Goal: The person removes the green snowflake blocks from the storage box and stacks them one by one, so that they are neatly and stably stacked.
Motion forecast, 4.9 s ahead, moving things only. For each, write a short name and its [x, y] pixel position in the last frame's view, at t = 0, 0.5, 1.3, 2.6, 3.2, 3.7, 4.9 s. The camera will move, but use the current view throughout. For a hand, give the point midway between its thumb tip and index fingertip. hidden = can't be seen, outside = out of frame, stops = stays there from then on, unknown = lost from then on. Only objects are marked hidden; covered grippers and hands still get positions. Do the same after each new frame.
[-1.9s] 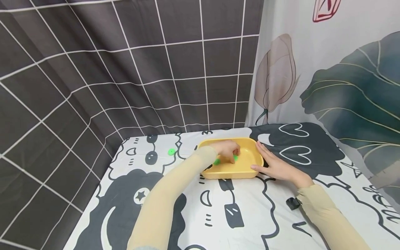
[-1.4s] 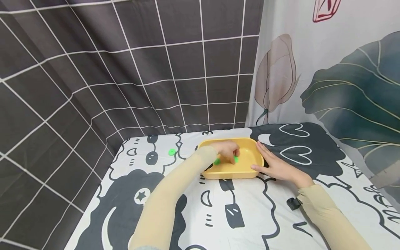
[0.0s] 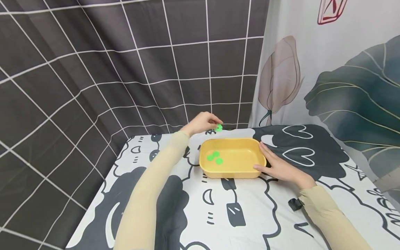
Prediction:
green snowflake block: [219, 128] [187, 126] [175, 146] [175, 150] stops
left hand: [223, 125] [189, 121] [176, 141] [175, 144] [179, 137] [199, 134] [225, 156]

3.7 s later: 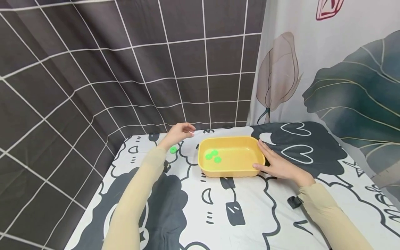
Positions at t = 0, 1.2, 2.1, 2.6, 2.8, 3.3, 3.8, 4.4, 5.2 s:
green snowflake block: [217, 160] [217, 160] [218, 160] [219, 162] [219, 162] [220, 162] [223, 161] [215, 147] [179, 131]
left hand: [197, 133] [224, 155] [221, 161] [221, 163] [221, 163] [222, 161] [224, 159] [215, 144] [179, 129]

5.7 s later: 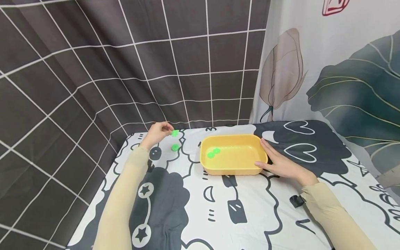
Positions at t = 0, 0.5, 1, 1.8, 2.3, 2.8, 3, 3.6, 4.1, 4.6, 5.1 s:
green snowflake block: [175, 133] [175, 142] [175, 146] stops
left hand: [174, 131] [173, 137] [173, 140] [173, 141] [173, 142] [176, 147] [178, 149] [179, 149] [179, 149] [180, 136] [199, 134]

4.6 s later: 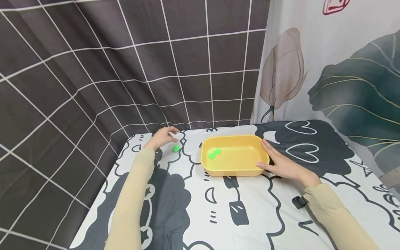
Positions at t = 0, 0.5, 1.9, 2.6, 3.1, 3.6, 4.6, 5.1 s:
green snowflake block: [217, 152] [217, 152] [219, 152] [222, 156] [223, 157] [228, 157] [210, 137] [181, 133]
left hand: [181, 137] [200, 135] [221, 154] [224, 157] [225, 158] [229, 157] [210, 135] [181, 132]

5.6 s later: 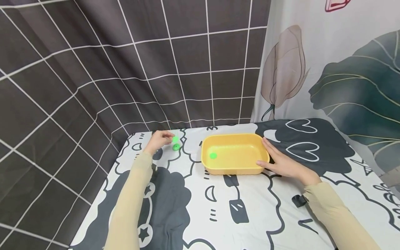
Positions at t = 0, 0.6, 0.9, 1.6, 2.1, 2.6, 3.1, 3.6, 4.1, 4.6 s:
left hand: [175, 138] [176, 142] [175, 143] [175, 143] [182, 148] [182, 149] [183, 148] [185, 145] [197, 138] [218, 144]

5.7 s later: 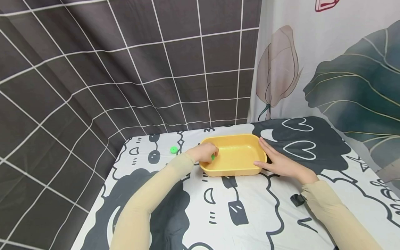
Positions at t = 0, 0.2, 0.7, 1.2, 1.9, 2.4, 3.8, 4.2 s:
green snowflake block: [212, 158] [212, 158] [215, 161] [217, 163] [219, 160] [214, 148] [170, 144] [172, 147]
left hand: [215, 159] [215, 159] [217, 163] [219, 164] [221, 157] [216, 145] [169, 143] [171, 145]

